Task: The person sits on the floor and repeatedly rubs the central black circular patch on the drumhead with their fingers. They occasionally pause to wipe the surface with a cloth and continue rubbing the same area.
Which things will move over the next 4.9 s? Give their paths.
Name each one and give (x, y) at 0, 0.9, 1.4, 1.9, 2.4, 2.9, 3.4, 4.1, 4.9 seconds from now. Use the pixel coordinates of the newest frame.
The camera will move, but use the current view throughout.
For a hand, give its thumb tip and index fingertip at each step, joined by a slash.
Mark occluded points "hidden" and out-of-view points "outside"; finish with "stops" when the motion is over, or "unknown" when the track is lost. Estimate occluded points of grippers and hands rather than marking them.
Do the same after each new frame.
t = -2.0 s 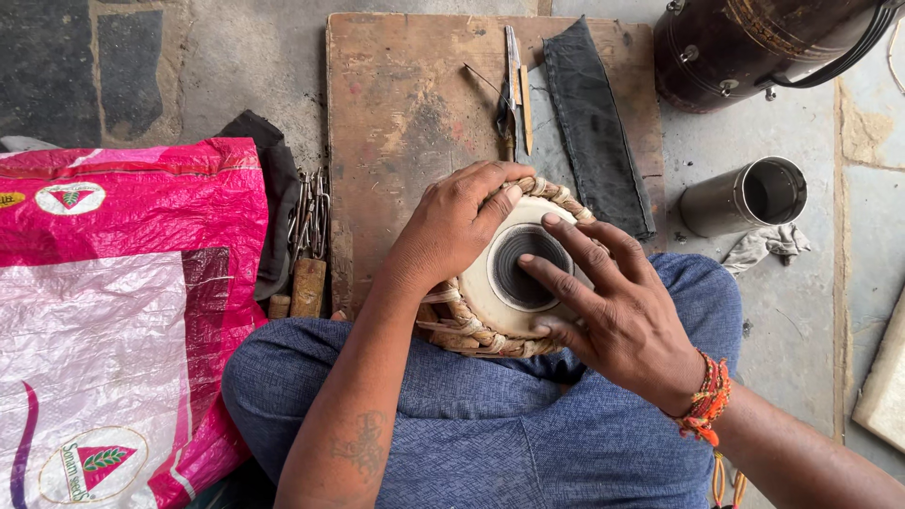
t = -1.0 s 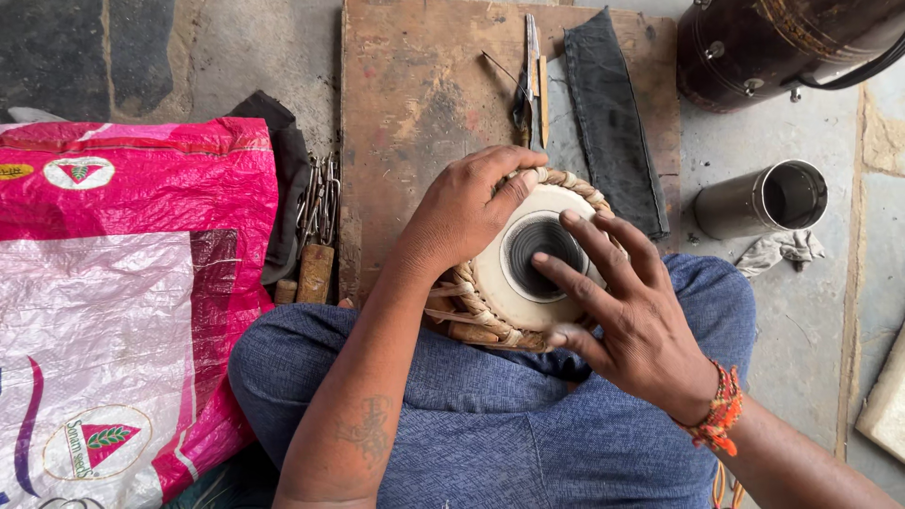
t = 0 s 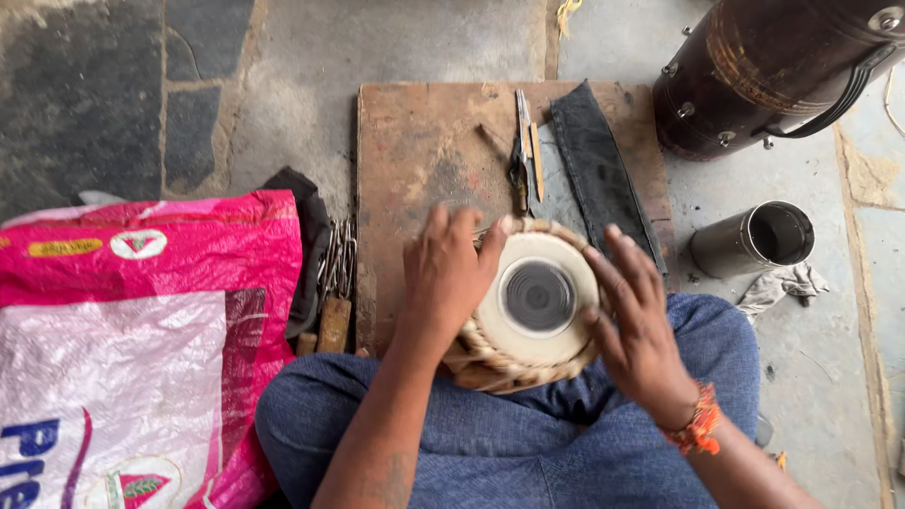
left hand: (507, 229)/(488, 216) (530, 229)/(531, 215) (527, 225)/(524, 218) (531, 224)/(520, 187) (530, 234)/(539, 219) (507, 224)/(489, 219) (535, 236)/(540, 222) (524, 229)/(513, 223) (540, 234)/(545, 213)
right hand: (584, 308)/(587, 251) (551, 381)/(537, 304) (551, 376)/(537, 302) (571, 378)/(553, 303) (558, 376)/(543, 304) (576, 371)/(561, 300) (560, 369)/(542, 305) (555, 383)/(551, 308) (560, 363)/(542, 298)

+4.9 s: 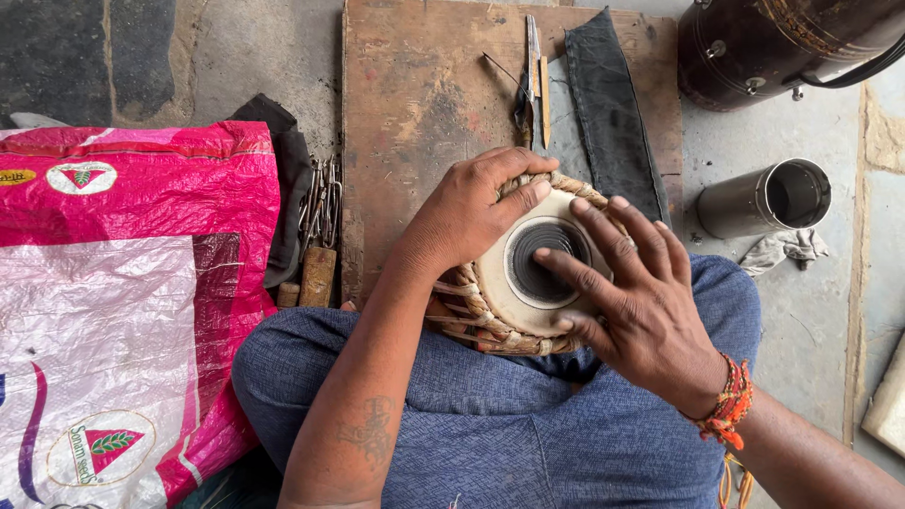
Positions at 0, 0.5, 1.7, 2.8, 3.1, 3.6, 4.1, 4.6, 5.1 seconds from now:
left hand: (547, 186)/(553, 163) (522, 176)/(498, 175) (538, 174)/(538, 160) (538, 176)/(536, 169) (518, 169)/(496, 161) (535, 177)/(542, 160) (515, 177)/(497, 156) (538, 183)/(543, 172) (514, 176)/(497, 168)
right hand: (561, 325)/(546, 256) (560, 327)/(553, 251) (559, 330)/(554, 252) (548, 342)/(547, 258) (563, 338)/(561, 252) (554, 327)/(549, 250) (566, 340)/(561, 254) (553, 342)/(547, 260) (572, 344)/(560, 259)

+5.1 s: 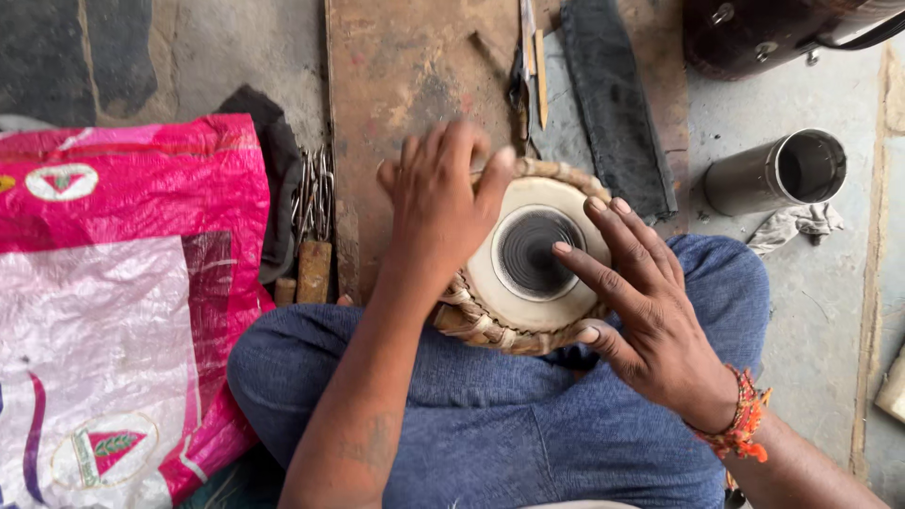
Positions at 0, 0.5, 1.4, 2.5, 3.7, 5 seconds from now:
left hand: (508, 161)/(491, 153) (533, 164)/(540, 156) (538, 176)/(546, 157) (528, 167)/(526, 160) (500, 165)/(485, 156) (533, 167)/(536, 140)
right hand: (571, 335)/(557, 247) (557, 328)/(545, 247) (557, 334)/(543, 251) (549, 340)/(542, 252) (556, 324)/(551, 238) (548, 338)/(538, 250)

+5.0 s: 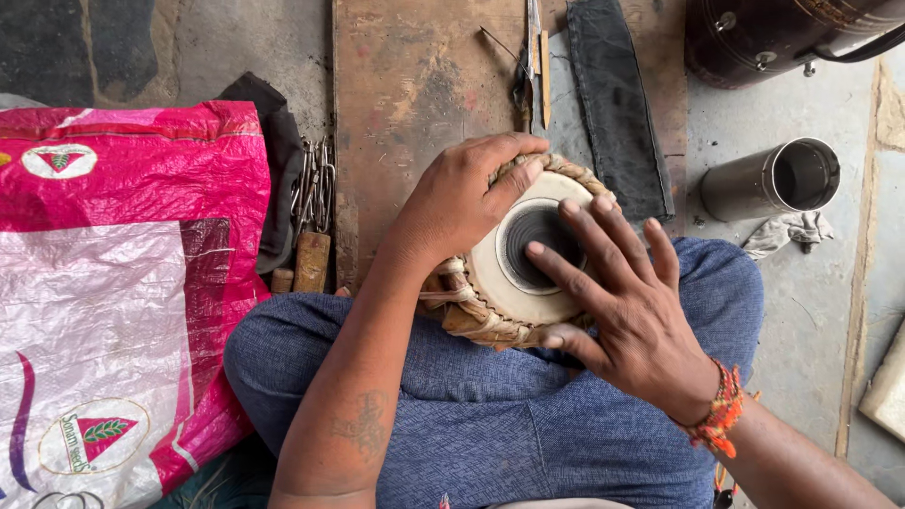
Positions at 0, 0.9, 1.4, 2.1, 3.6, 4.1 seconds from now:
small tabla drum with black center patch: (530, 253) (532, 256) (535, 251) (529, 253) (538, 255) (512, 258)
left hand: (536, 165)/(539, 138) (539, 167)/(543, 147) (518, 157)/(506, 152) (530, 161)/(523, 160) (497, 141)/(502, 164) (473, 152)/(470, 170)
right hand: (547, 334)/(539, 246) (548, 337)/(541, 251) (549, 330)/(542, 247) (539, 334)/(542, 251) (459, 176)/(458, 59) (669, 116)/(715, 52)

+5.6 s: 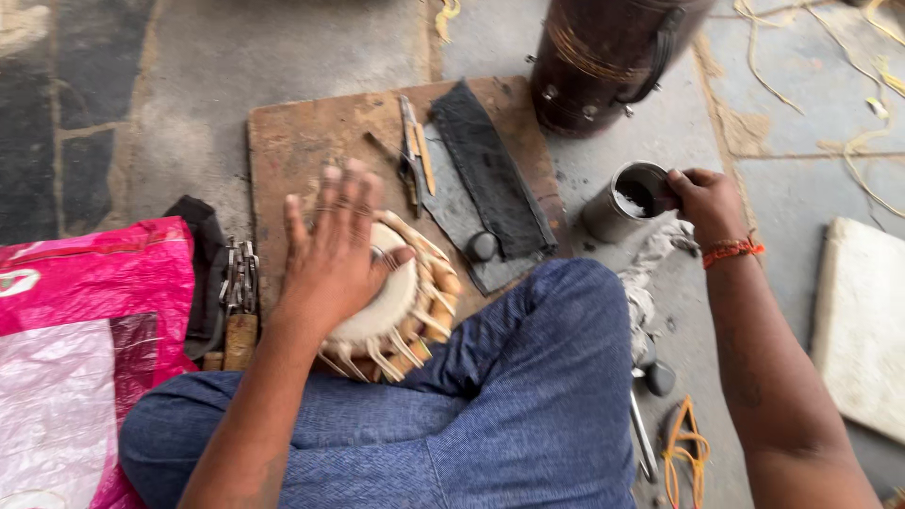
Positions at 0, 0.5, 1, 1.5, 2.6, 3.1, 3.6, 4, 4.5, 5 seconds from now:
small tabla drum with black center patch: (376, 294) (372, 293) (361, 271) (377, 291) (396, 284) (375, 289) (398, 293) (398, 291) (401, 290) (398, 281)
left hand: (437, 285)/(413, 208) (428, 283)/(413, 229) (463, 307)/(442, 224) (457, 275)/(426, 198) (478, 292)/(454, 212) (463, 282)/(419, 209) (466, 297)/(429, 232) (450, 273)/(410, 220) (481, 287)/(463, 203) (505, 340)/(453, 245)
right hand: (663, 165)/(658, 176) (656, 197)/(664, 204) (644, 240)/(650, 244) (605, 304)/(610, 299) (613, 298)/(614, 283) (589, 298)/(594, 298) (622, 321)/(626, 316) (619, 302)/(627, 302) (620, 268)/(619, 243) (467, 252)/(474, 225)

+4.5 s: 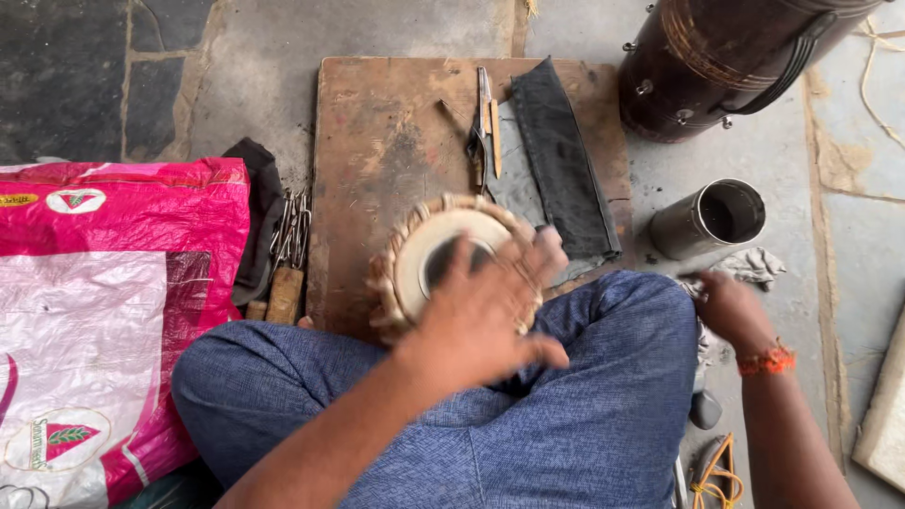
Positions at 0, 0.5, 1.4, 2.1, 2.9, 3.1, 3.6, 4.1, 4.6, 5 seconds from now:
small tabla drum with black center patch: (452, 273) (450, 264) (465, 279) (490, 277) (489, 281) (493, 275) stops
smooth black polishing stone: hidden hidden (537, 215) hidden hidden (508, 205) hidden hidden hidden hidden
left hand: (542, 286)/(538, 195) (556, 345)/(518, 237) (232, 491)/(366, 466) (476, 188)/(497, 192) (469, 193)/(473, 192) (456, 191)/(449, 189) (471, 201)/(487, 198) (468, 196)/(484, 194) stops
right hand: (673, 288)/(676, 261) (514, 243)/(526, 217) (508, 246)/(515, 232) (451, 295)/(438, 275) (477, 275)/(469, 270) (480, 223)/(472, 218) (509, 215)/(505, 206) (471, 303)/(461, 287) (479, 281)/(471, 262) (465, 281)/(457, 260)

